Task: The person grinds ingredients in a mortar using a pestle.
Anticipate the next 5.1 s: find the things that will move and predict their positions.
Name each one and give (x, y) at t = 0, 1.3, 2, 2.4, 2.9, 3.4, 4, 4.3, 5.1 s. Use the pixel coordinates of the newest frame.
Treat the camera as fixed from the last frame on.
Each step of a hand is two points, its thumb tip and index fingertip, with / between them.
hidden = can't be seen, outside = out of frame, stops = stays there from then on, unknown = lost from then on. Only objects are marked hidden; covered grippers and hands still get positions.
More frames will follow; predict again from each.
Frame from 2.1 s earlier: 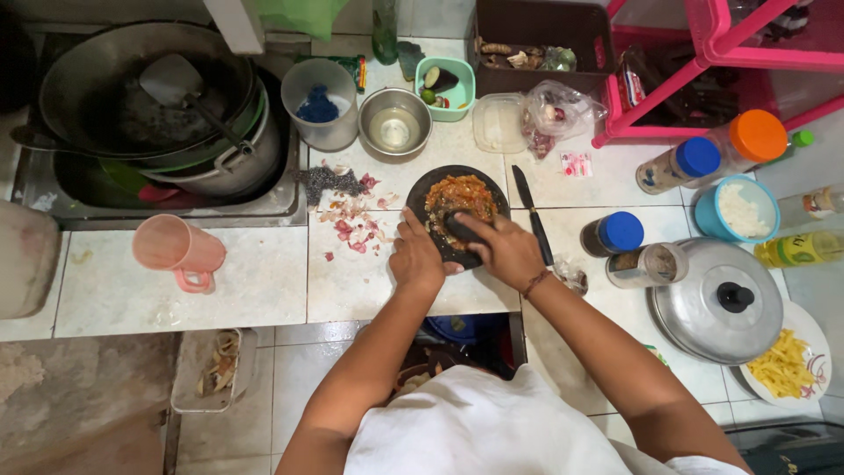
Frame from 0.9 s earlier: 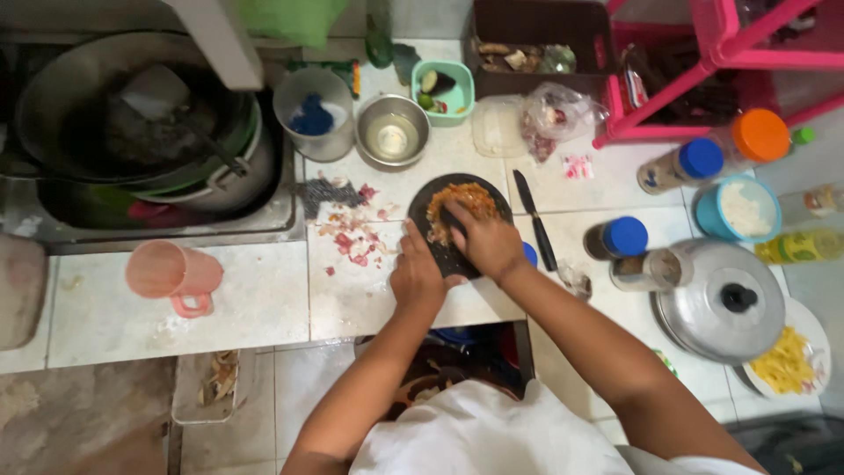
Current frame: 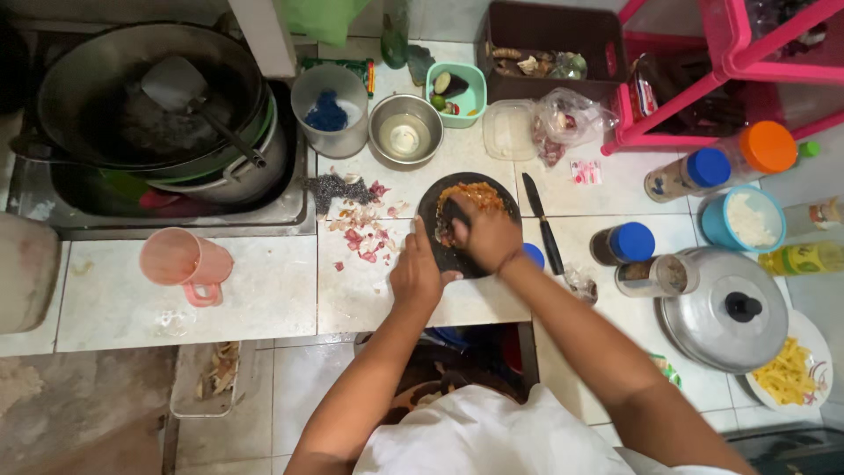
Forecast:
dark stone pestle: (454, 212) (459, 215) (446, 219) (456, 214) (485, 211) (459, 209) (444, 230) (453, 224) (471, 208)
right hand: (454, 222)/(455, 193) (457, 223)/(451, 194) (446, 234)/(446, 204) (457, 228)/(456, 198) (489, 206)/(485, 194) (458, 221)/(452, 193) (440, 248)/(437, 216) (448, 233)/(448, 203) (464, 212)/(461, 183)

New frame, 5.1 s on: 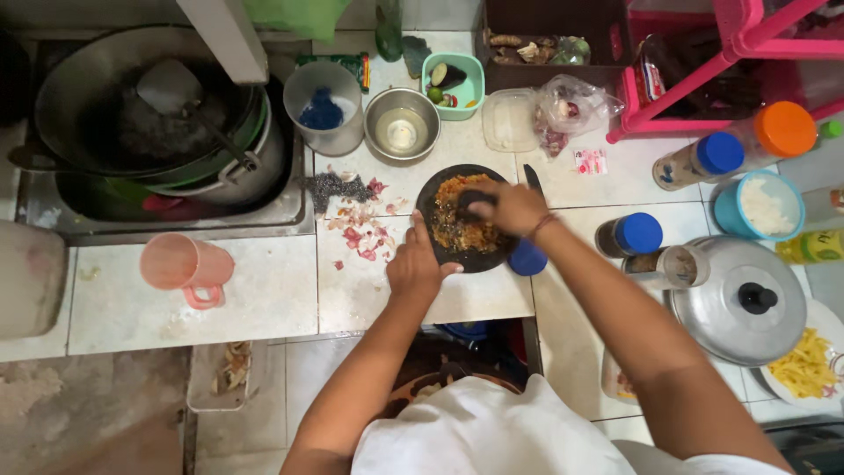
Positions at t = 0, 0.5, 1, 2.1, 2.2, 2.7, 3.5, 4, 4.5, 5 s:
dark stone pestle: (473, 203) (473, 223) (464, 207) (455, 215) (456, 225) (476, 182) (462, 229) (457, 191) (452, 221) (451, 219)
right hand: (467, 207)/(463, 178) (469, 244)/(465, 213) (466, 217)/(465, 185) (455, 219)/(453, 196) (453, 231)/(447, 203) (472, 194)/(471, 173) (455, 249)/(453, 219) (451, 192)/(452, 170) (453, 231)/(451, 202) (447, 240)/(447, 208)

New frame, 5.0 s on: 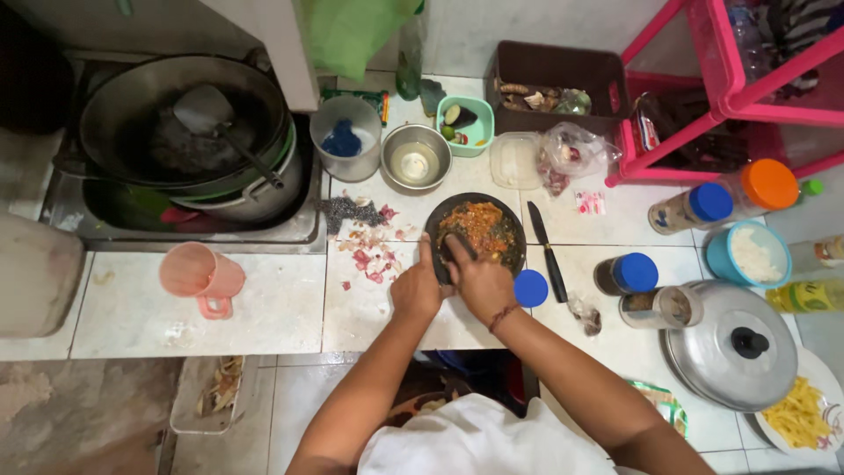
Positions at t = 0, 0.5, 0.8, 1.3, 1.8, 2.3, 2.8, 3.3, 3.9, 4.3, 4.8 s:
dark stone pestle: (455, 248) (463, 261) (460, 251) (513, 223) (488, 223) (476, 257) (473, 245) (470, 239) (476, 243) (473, 254) (477, 247)
left hand: (454, 292)/(418, 231) (451, 301)/(419, 233) (451, 296)/(418, 232) (462, 288)/(418, 230) (455, 289)/(425, 226) (447, 284)/(439, 216) (445, 286)/(432, 219) (448, 289)/(429, 224) (455, 292)/(432, 218) stops
right hand: (450, 268)/(452, 238) (460, 288)/(452, 258) (461, 265)/(455, 234) (522, 226)/(525, 213) (491, 228)/(492, 208) (468, 276)/(467, 246) (480, 256)/(476, 229) (470, 253)/(470, 224) (484, 269)/(472, 237) (478, 275)/(479, 241) (474, 269)/(475, 237)

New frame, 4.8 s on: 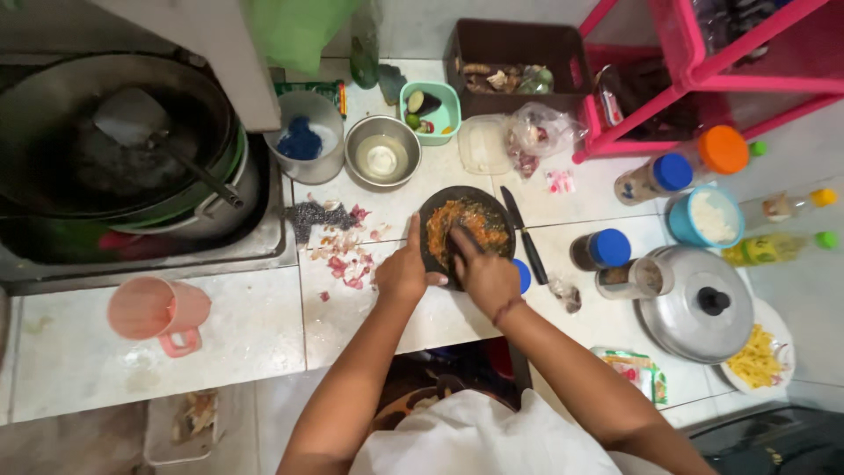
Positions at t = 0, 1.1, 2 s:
dark stone pestle: (459, 240) (454, 228) (442, 227)
right hand: (458, 262)/(456, 230) (455, 242)/(454, 211) (443, 236)/(446, 214)

